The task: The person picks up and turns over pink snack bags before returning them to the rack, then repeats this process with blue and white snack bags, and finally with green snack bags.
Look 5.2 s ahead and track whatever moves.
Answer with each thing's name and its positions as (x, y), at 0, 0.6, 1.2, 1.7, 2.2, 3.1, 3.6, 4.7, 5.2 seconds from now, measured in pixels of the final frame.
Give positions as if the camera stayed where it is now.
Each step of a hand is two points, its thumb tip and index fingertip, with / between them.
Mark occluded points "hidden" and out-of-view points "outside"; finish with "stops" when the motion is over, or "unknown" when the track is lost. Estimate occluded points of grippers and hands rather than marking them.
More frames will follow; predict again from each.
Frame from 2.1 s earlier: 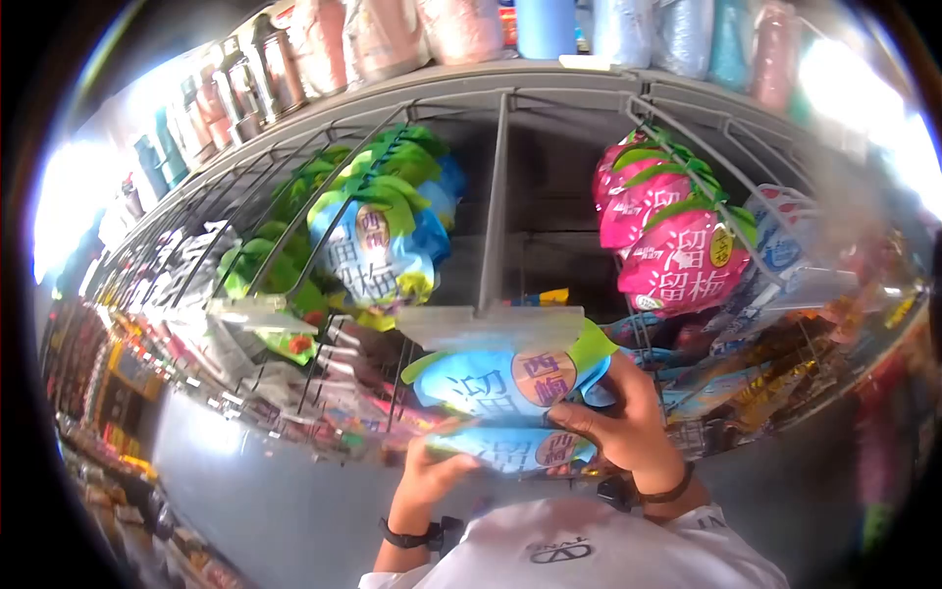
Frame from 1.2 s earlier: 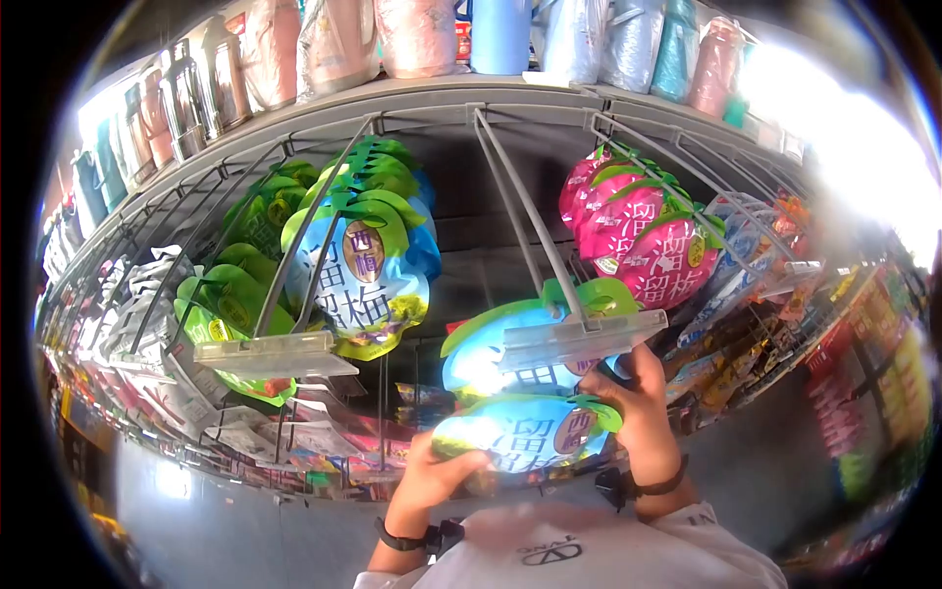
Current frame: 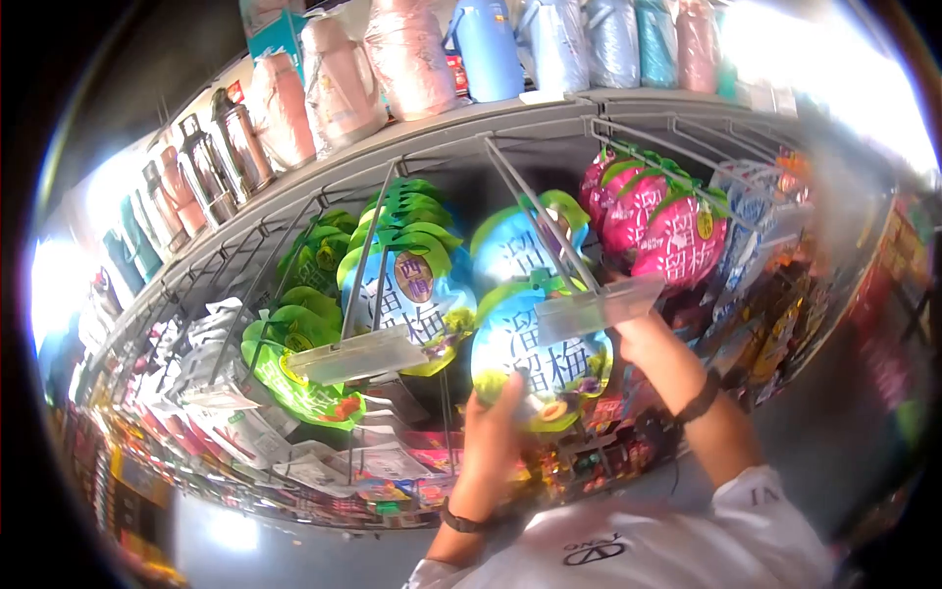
light blue plum snack bag with green top: (528, 249) (503, 218) (498, 208) stops
light blue plum snack bag with green top: (542, 353) (525, 399) (551, 401) (658, 383) (706, 373) (608, 409) (599, 396) (600, 393) (577, 373)
left hand: (517, 380)/(515, 368) (498, 432)/(496, 418) (528, 436)/(515, 416) (648, 451)/(619, 402) (725, 476)/(710, 402) (591, 446)/(583, 438) (545, 444)/(517, 417) (591, 454)/(567, 419) (566, 433)/(530, 398)
right hand: (586, 289)/(573, 283) (543, 226)/(539, 249) (616, 362)/(604, 336) (693, 417)/(688, 370) (754, 458)/(687, 386) (647, 407)/(635, 406) (642, 387)/(631, 389) (646, 413)/(639, 386) (633, 393)/(631, 358)

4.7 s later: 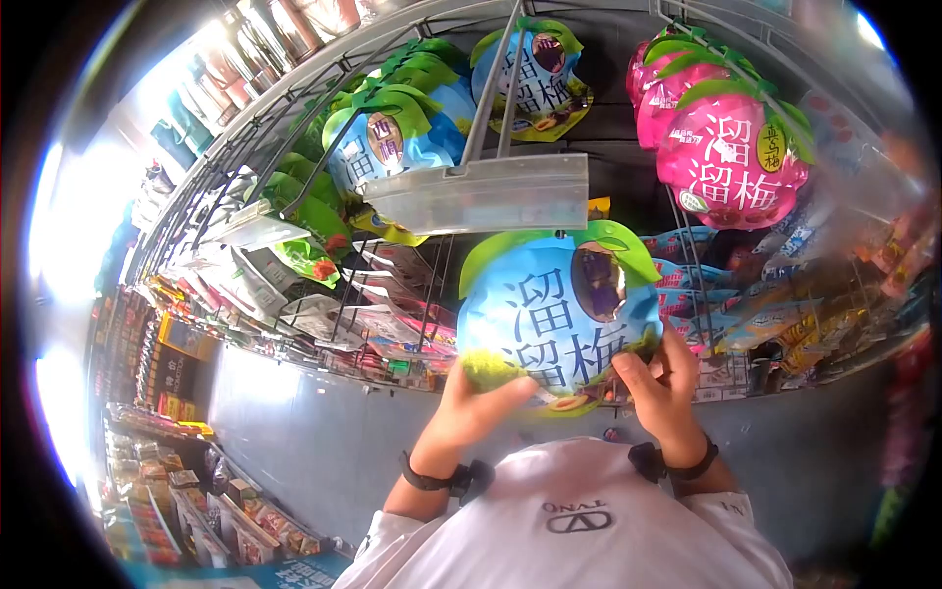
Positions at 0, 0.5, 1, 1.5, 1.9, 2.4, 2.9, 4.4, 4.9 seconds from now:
light blue plum snack bag with green top: (558, 317) (527, 282) (524, 249) (530, 188) (548, 119) (528, 102) stops
light blue plum snack bag with green top: (377, 162) (377, 162) (377, 162) (377, 162) (377, 162) (377, 162) (377, 162) (361, 199) (339, 265)
bright blue and white plum snack bag: (431, 150) (431, 150) hidden hidden hidden hidden hidden hidden (346, 285)
left hand: (529, 385)/(521, 333) (498, 351)/(471, 296) (489, 315)/(468, 270) (489, 233)/(492, 212) (514, 172)/(528, 160) (511, 221)/(516, 201) (366, 257)/(368, 242) (340, 304)/(344, 270) (349, 341)/(326, 314)
right hand: (613, 363)/(621, 325) (589, 334)/(606, 287) (580, 303)/(595, 259) (575, 259)/(594, 212) (572, 298)/(607, 228) (561, 324)/(572, 270) (452, 228)/(484, 181) (380, 206)/(398, 162) (344, 314)/(359, 249)

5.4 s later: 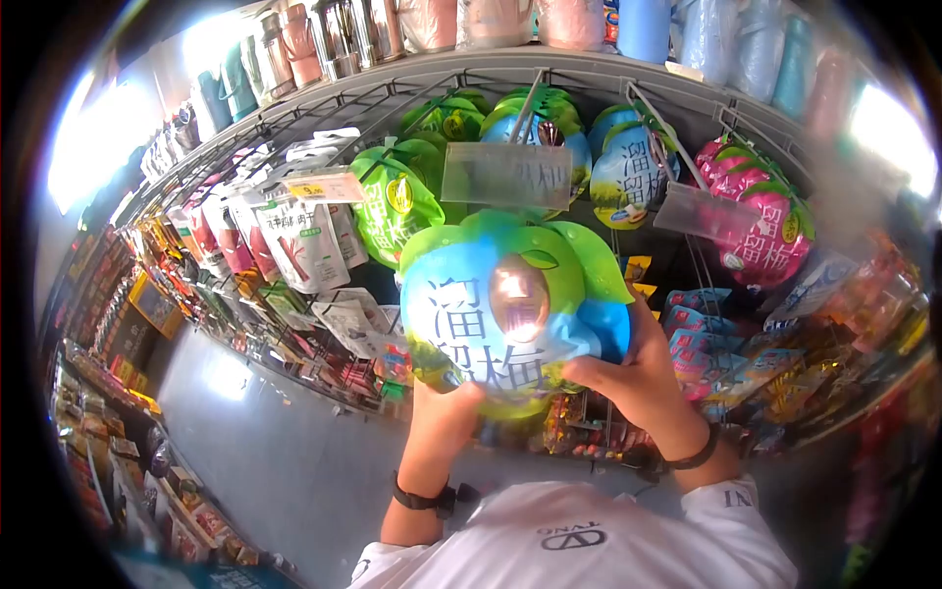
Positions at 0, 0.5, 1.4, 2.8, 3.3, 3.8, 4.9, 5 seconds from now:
light blue plum snack bag with green top: (489, 312) (484, 347) (574, 340) (569, 334) (679, 362) (715, 405) (717, 383) (720, 382)
bright blue and white plum snack bag: (589, 317) (638, 337) (652, 339) (697, 344) (727, 323) (752, 338) (788, 401) (789, 401)
left hand: (476, 384)/(464, 329) (483, 382)/(471, 353) (621, 411)/(605, 379) (579, 389)/(567, 367) (641, 388)/(637, 346) (694, 405)/(676, 390) (726, 432)/(714, 396) (730, 431)/(717, 396)
right hand: (564, 364)/(582, 287) (673, 353)/(673, 335) (694, 346)/(721, 328) (675, 391)/(677, 366) (723, 379)/(690, 355) (735, 409)/(721, 379) (762, 447)/(775, 422) (765, 448)/(771, 422)

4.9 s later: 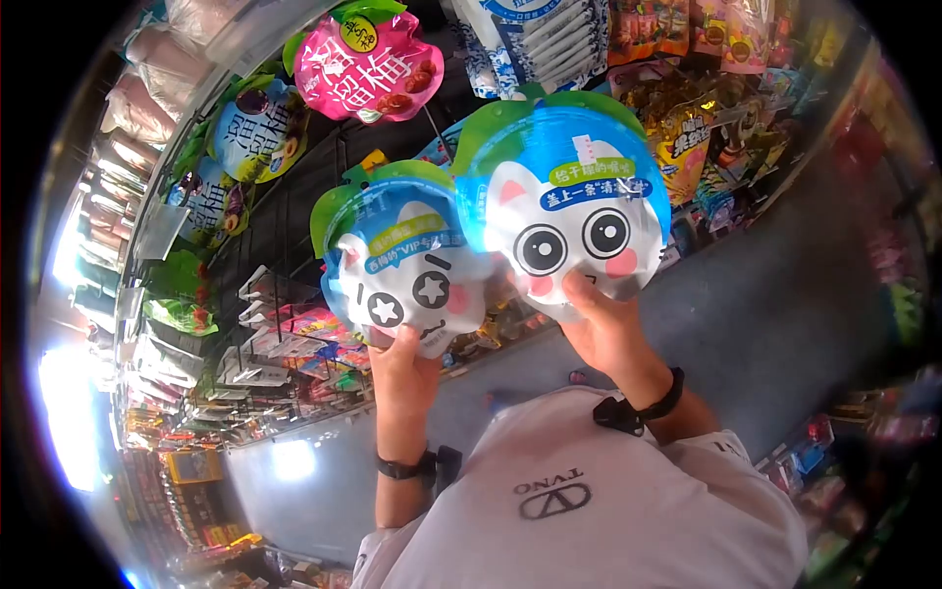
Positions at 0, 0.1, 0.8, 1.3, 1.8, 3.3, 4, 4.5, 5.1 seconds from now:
light blue plum snack bag with green top: (400, 261) (404, 257) (402, 267) (397, 275) (402, 283) (347, 323) (361, 323) (323, 295) (251, 300)
bright blue and white plum snack bag: (562, 206) (571, 203) (577, 207) (567, 214) (597, 218) (578, 263) (527, 265) (442, 226) (261, 283)
left hand: (406, 326)/(395, 281) (416, 320)/(404, 278) (412, 309)/(414, 283) (388, 326)/(395, 290) (400, 360)/(392, 313) (350, 407)/(329, 360) (360, 426)/(368, 327) (323, 353)/(275, 296) (253, 342)/(254, 312)
right hand: (554, 292)/(557, 247) (560, 292)/(560, 247) (582, 275)/(575, 239) (571, 292)/(577, 240) (601, 315)/(592, 262) (571, 399)/(554, 340) (513, 369)/(504, 335) (410, 333)/(407, 291) (280, 324)/(263, 299)

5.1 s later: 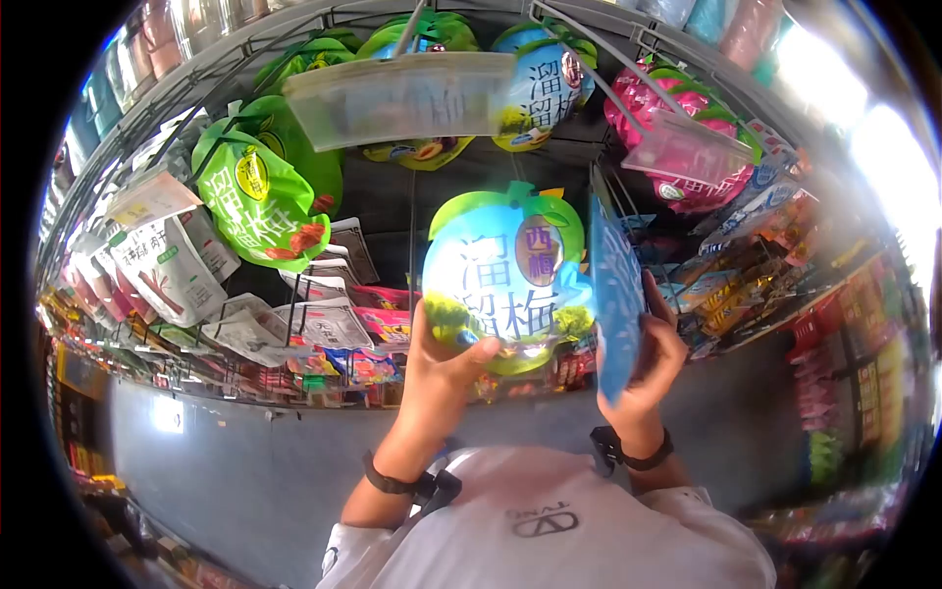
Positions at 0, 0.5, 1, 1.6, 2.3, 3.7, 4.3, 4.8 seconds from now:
light blue plum snack bag with green top: (508, 283) (423, 255) (416, 250) (427, 248) (415, 302) (436, 326) (559, 273) (565, 270)
bright blue and white plum snack bag: (615, 287) (455, 247) (558, 229) (639, 236) (635, 203) (565, 101) (618, 95) (618, 95)
left hand: (497, 341)/(468, 295) (447, 355)/(447, 281) (496, 307)/(475, 273) (511, 319)/(481, 284) (454, 355)/(413, 308) (453, 381)/(413, 333) (553, 305)/(523, 285) (575, 292)/(557, 281)
right hand: (591, 340)/(647, 313) (536, 351)/(514, 294) (571, 342)/(609, 287) (616, 317)/(612, 281) (615, 291)/(619, 252) (596, 183)/(595, 168) (618, 309)/(609, 277) (624, 301)/(616, 277)

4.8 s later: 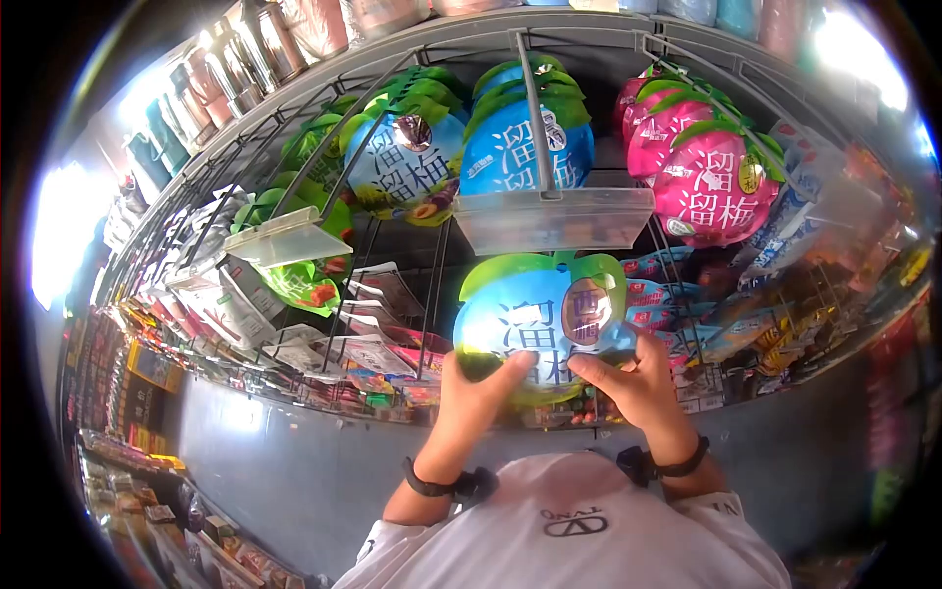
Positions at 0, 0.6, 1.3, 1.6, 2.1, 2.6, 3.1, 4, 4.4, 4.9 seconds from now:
light blue plum snack bag with green top: (540, 325) (561, 292) (553, 257) (544, 213) (543, 172) (527, 168) stops
left hand: (527, 353)/(520, 339) (508, 353)/(496, 320) (501, 315)/(497, 297) (499, 268)/(508, 255) (506, 239)/(520, 224) (466, 311)/(435, 271) (464, 547)/(415, 539) (294, 451)/(283, 440) (227, 467)/(232, 436) (303, 408)/(246, 362)
right hand: (574, 366)/(577, 338) (603, 344)/(614, 294) (595, 294)/(597, 258) (597, 230)/(596, 216) (608, 227)/(621, 201) (738, 425)/(812, 366) (745, 515)/(790, 488) (377, 446)/(375, 421) (410, 268)/(422, 232) (405, 186)/(415, 194)

